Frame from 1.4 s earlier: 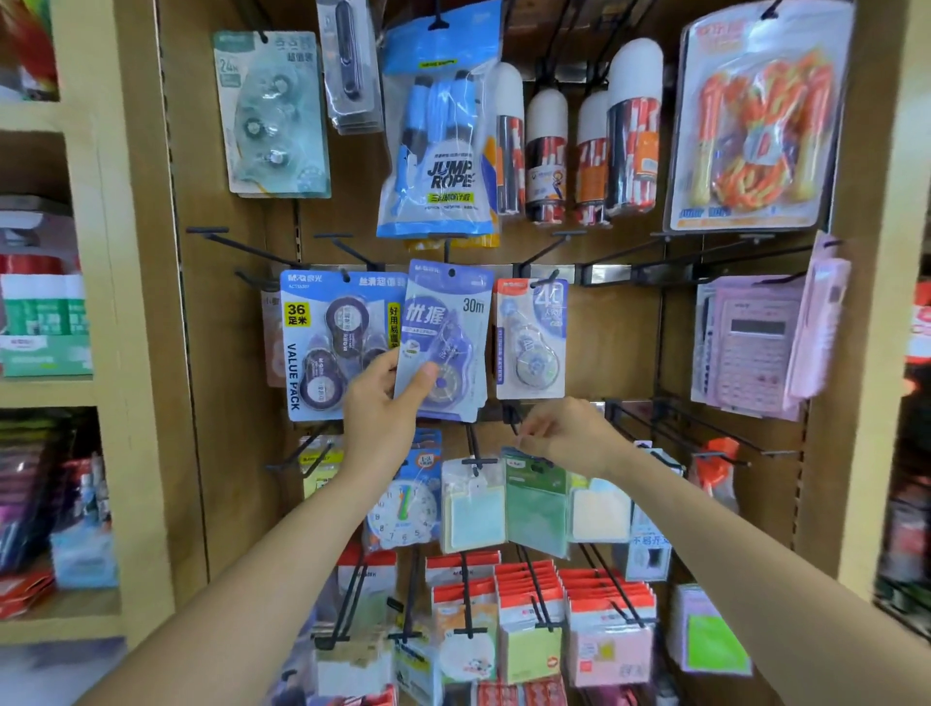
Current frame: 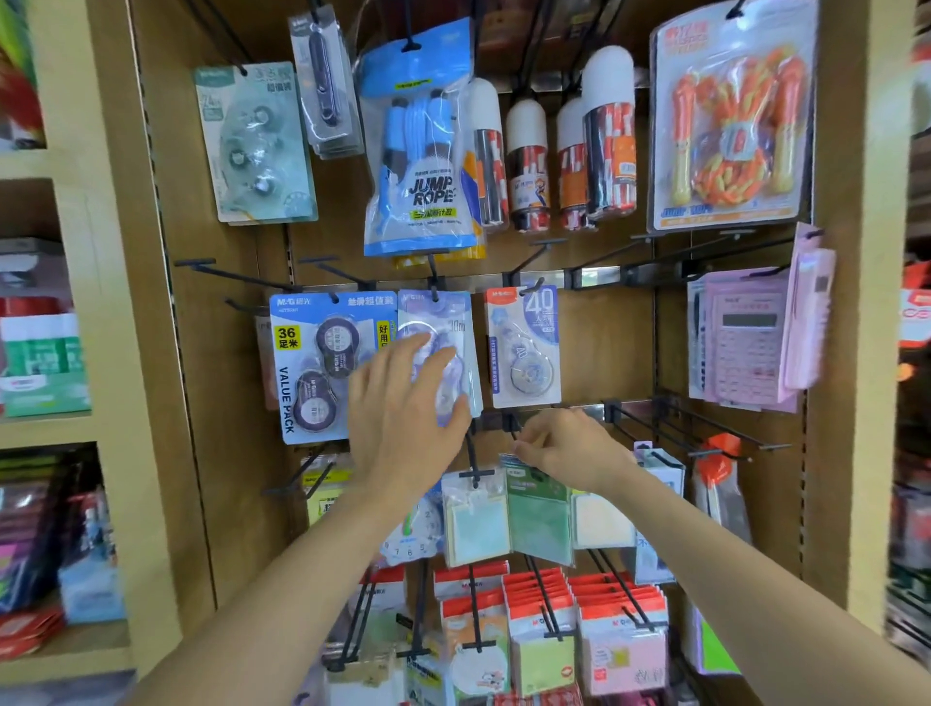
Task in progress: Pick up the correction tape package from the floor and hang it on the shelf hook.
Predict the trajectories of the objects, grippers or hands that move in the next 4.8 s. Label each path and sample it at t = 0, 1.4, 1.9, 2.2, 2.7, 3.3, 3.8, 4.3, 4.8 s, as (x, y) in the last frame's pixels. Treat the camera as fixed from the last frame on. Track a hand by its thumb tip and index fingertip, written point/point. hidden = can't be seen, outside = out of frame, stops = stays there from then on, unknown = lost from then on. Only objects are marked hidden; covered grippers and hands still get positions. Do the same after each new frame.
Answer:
iridescent correction tape package: hidden outside outside outside outside outside outside outside (270, 460)
left hand: (458, 393)/(445, 353) outside outside outside outside outside outside outside (133, 440)/(114, 365)
right hand: (511, 443)/(523, 453) outside outside outside outside outside outside outside (198, 507)/(206, 466)

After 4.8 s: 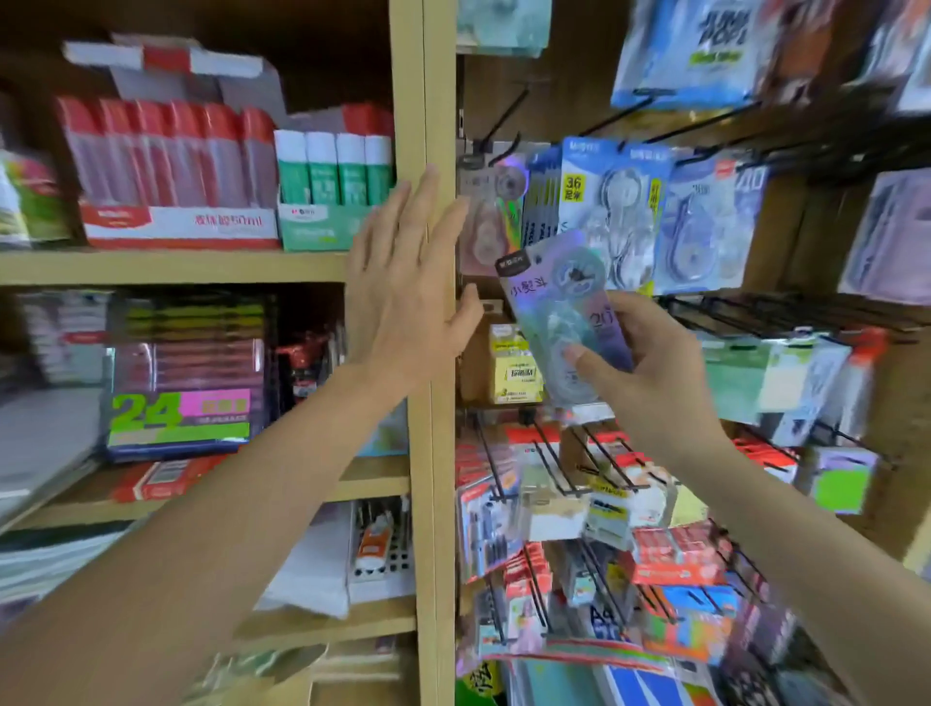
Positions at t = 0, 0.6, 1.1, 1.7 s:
iridescent correction tape package: (564, 317) (550, 212) (536, 226) (512, 222)
left hand: (465, 285)/(450, 202) (456, 229)/(442, 125) (458, 234)/(442, 134) (452, 238)/(438, 157)
right hand: (570, 347)/(577, 310) (560, 222)/(565, 180) (539, 221)/(551, 167) (500, 259)/(496, 202)

